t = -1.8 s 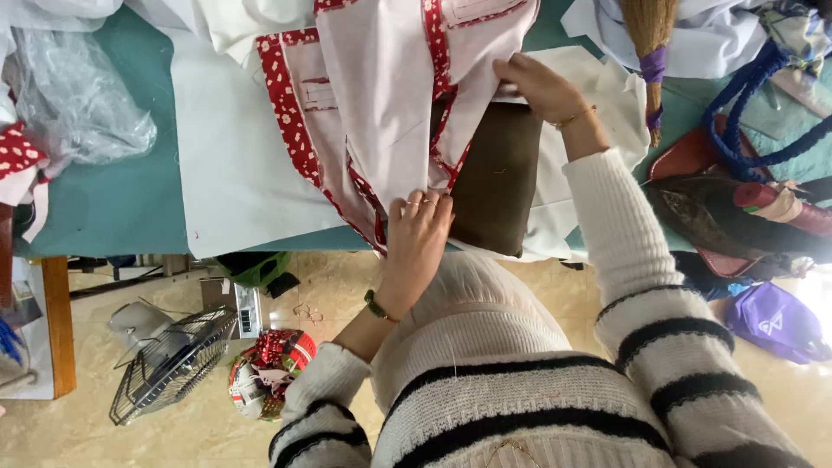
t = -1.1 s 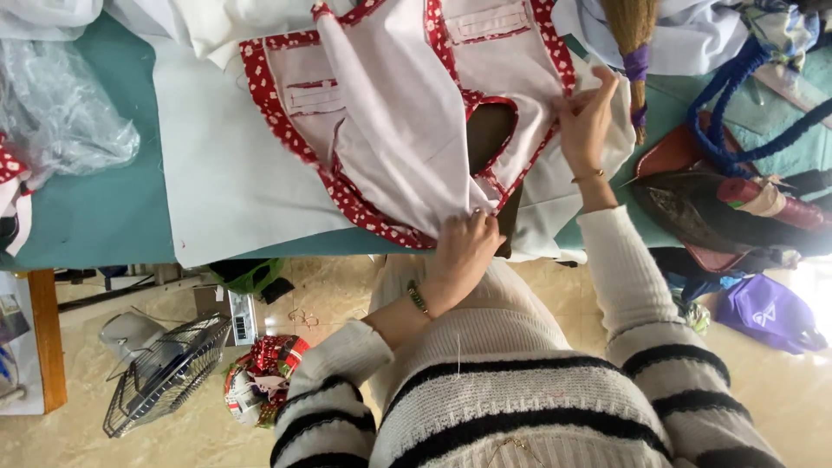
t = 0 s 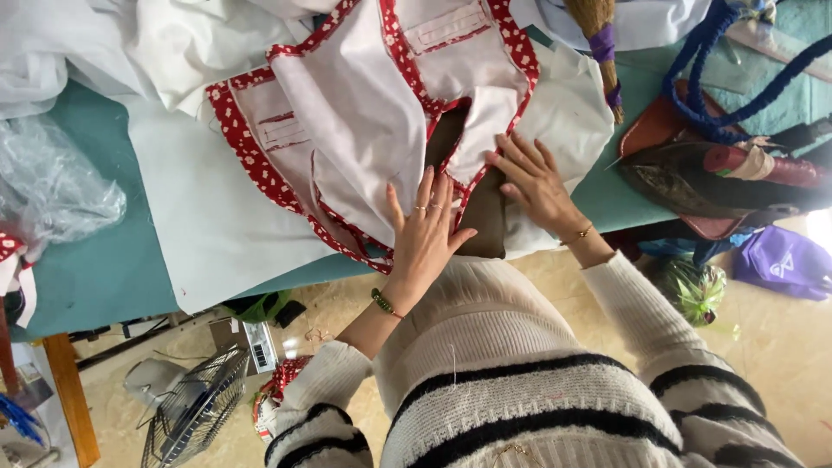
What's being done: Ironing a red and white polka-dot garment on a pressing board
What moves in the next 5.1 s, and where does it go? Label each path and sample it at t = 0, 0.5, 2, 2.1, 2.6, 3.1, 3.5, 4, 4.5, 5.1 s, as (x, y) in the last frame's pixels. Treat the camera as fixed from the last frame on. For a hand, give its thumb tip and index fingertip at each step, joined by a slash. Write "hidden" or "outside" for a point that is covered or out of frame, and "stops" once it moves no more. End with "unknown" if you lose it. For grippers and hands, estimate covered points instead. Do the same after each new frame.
red and white polka-dot garment: (373, 114) (372, 126) (373, 126) (376, 126) (374, 128) (374, 132) (363, 120) (338, 91) (206, 159) (334, 162)
steam iron with red handle: (715, 179) (711, 179) (522, 217) (521, 216) (598, 236) (719, 193) (563, 285) stops
left hand: (479, 231)/(452, 182) (481, 229)/(457, 182) (433, 207)/(422, 192) (427, 201)/(424, 190) (440, 217)/(437, 202) (406, 270)/(394, 261) (394, 211)/(385, 206) (253, 147)/(255, 160) (288, 218)/(259, 216) (392, 209)/(382, 191)
right hand: (496, 189)/(486, 152) (701, 183)/(723, 128) (506, 202)/(521, 163) (497, 201)/(518, 165) (558, 212)/(569, 173) (717, 178)/(724, 162) (512, 199)/(504, 155) unknown

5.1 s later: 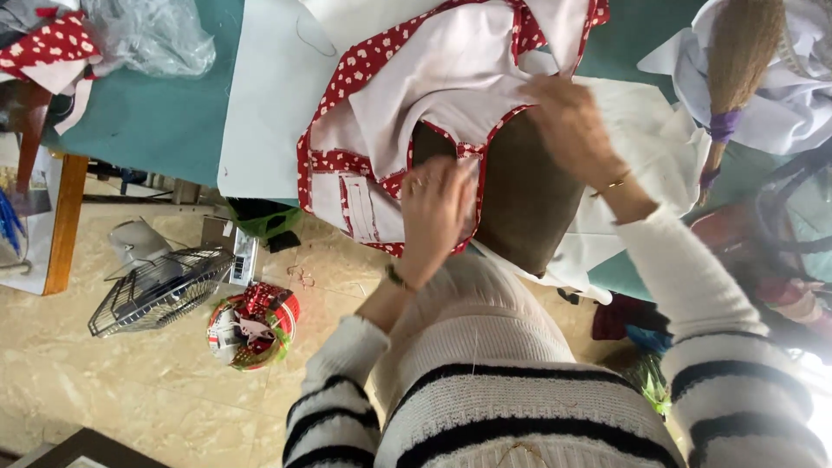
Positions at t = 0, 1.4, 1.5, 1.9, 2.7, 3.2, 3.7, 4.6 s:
red and white polka-dot garment: (435, 110) (431, 99) (432, 98) (430, 99) (430, 98) (419, 102) (420, 98) (425, 104)
steam iron with red handle: (774, 289) (774, 289) (774, 289) (774, 289) (687, 278) (424, 167) (430, 152) (668, 266)
left hand: (470, 179)/(469, 157) (436, 155)/(434, 117) (436, 166)/(433, 121) (453, 170)/(442, 134) (444, 192)/(429, 151) (419, 188)/(419, 158) (411, 186)/(413, 161) (472, 198)/(455, 157)
right hand: (534, 105)/(516, 91) (441, 187)/(448, 119) (450, 203)/(472, 118) (602, 201)/(635, 149) (730, 262)/(728, 217) (473, 170)/(497, 140) (466, 173)/(492, 142) (671, 240)/(693, 241)

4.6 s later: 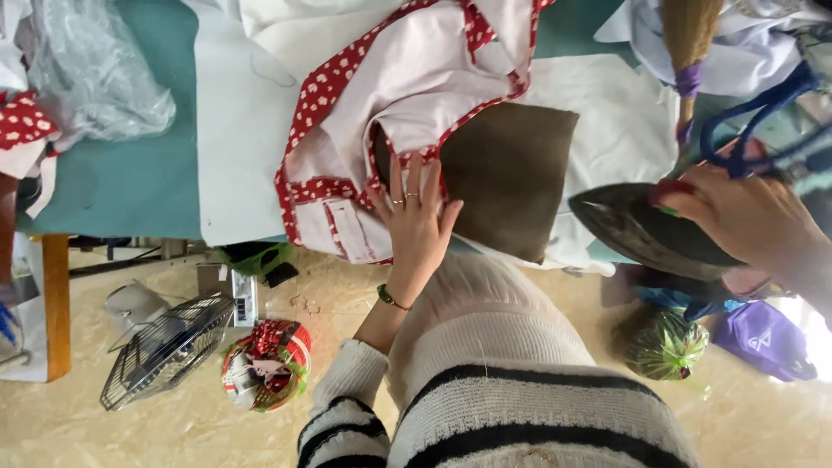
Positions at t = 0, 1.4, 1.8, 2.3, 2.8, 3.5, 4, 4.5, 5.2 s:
red and white polka-dot garment: (397, 114) (404, 21) (466, 108) (477, 102) (475, 99) (474, 97) (459, 86) (450, 92) (453, 100)
steam iron with red handle: (670, 227) (782, 224) (782, 224) (782, 224) (782, 224) (743, 243) (541, 140) (553, 159) (557, 167)
left hand: (461, 198)/(436, 161) (348, 75)/(351, 72) (407, 240)/(401, 230) (496, 181)/(462, 127) (501, 186)/(474, 141) (467, 202)/(456, 161) (469, 215)/(445, 168) (458, 220)/(439, 182) (446, 218)/(431, 194)

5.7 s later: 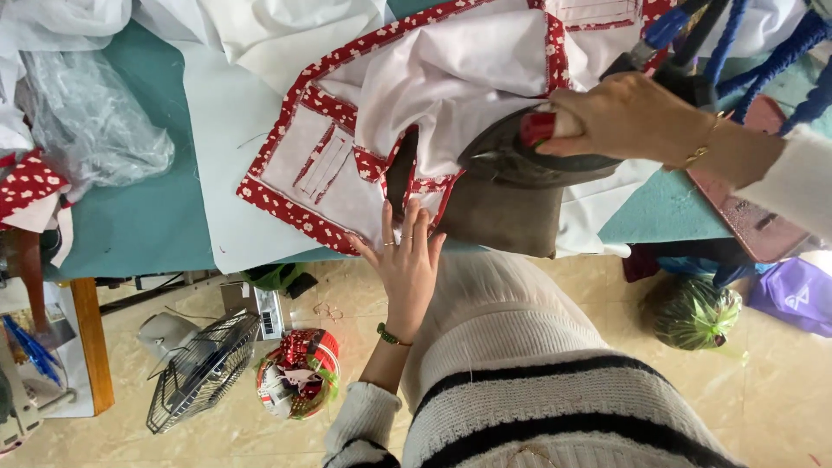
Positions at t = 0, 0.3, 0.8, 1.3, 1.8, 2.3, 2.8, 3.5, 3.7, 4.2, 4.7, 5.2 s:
red and white polka-dot garment: (442, 104) (443, 105) (445, 104) (437, 95) (442, 103) (445, 109) (451, 110) (455, 100) (448, 93) (229, 88) (380, 129) (374, 128)
steam iron with red handle: (556, 146) (541, 158) (546, 165) (534, 145) (561, 148) (549, 182) (699, 223) (779, 210) stops
left hand: (446, 231)/(428, 212) (443, 230)/(426, 217) (428, 233)/(426, 238) (433, 245)/(434, 242) (435, 245)/(435, 253) (438, 242)/(434, 254) (436, 246)/(431, 253) (418, 237)/(413, 230) (378, 221)/(372, 218) (414, 33)/(400, 42) (494, 171)/(511, 141) (446, 211)/(431, 166)
right hand: (547, 154)/(559, 108) (534, 174)/(540, 124) (522, 170)/(552, 135) (504, 135)/(545, 107) (541, 121)/(581, 107) (532, 186)/(550, 146) (712, 216)/(713, 182) (578, 176)/(585, 153) (601, 116)/(611, 119) (221, 221)/(213, 210) (528, 204)/(512, 190) (537, 130)/(542, 117)

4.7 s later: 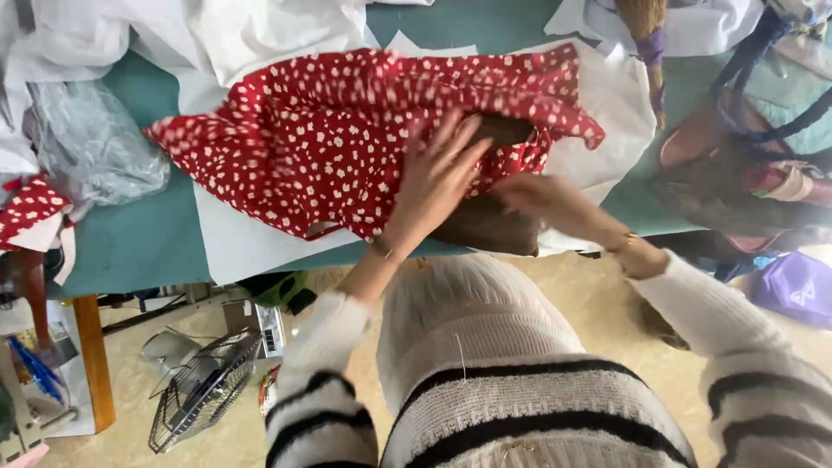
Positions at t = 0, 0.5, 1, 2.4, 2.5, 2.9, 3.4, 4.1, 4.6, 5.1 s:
red and white polka-dot garment: (364, 137) (360, 136) (366, 121) (287, 84) (271, 131) (356, 183) (350, 178) (341, 171) (327, 151) (354, 166)
left hand: (476, 171)/(488, 141) (433, 212)/(415, 170) (414, 152)/(394, 114) (111, 83)/(48, 76) (267, 237)/(251, 234) (441, 271)/(429, 254) (408, 182)/(356, 151) (391, 236)/(383, 224) (303, 117)/(290, 121) (255, 196)/(263, 203)
right hand: (511, 201)/(495, 189) (515, 131)/(520, 118) (573, 97)/(574, 83) unknown

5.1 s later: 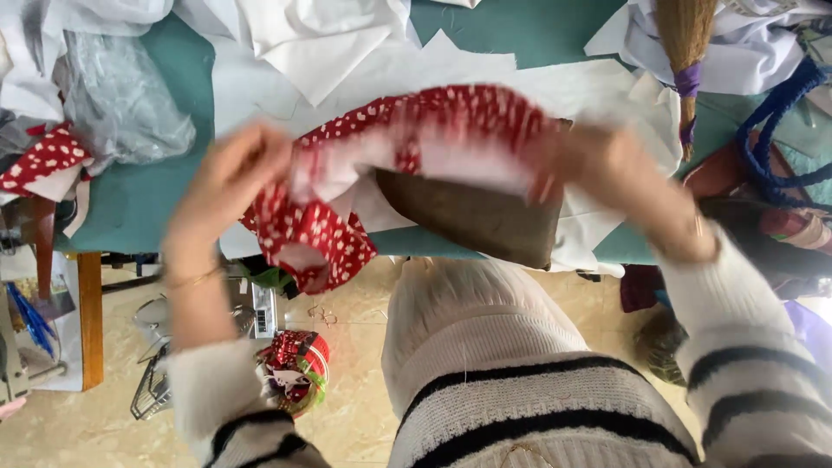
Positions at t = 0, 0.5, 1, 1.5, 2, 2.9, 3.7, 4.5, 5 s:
red and white polka-dot garment: (383, 149) (418, 237) (404, 208) (391, 197) (390, 194) (397, 190) (383, 195) stops
steam iron with red handle: (777, 237) (777, 237) (777, 237) (777, 237) (777, 237) (769, 232) (516, 171) (512, 173) (528, 185)
left hand: (284, 164)/(290, 172) (385, 142)/(383, 144) (442, 110)/(440, 90) (465, 236)/(450, 218) (475, 228)/(453, 187) (485, 211)/(482, 163) (421, 131)/(408, 129) (418, 115)/(408, 120) (409, 113)/(401, 117)
right hand: (533, 173)/(538, 189) (568, 234)/(561, 236) (553, 218)/(558, 185) (497, 260)/(494, 230) (501, 253)/(495, 202) (756, 244)/(780, 215) (491, 171)/(525, 152) (499, 172)/(536, 152) (514, 178)/(546, 153)

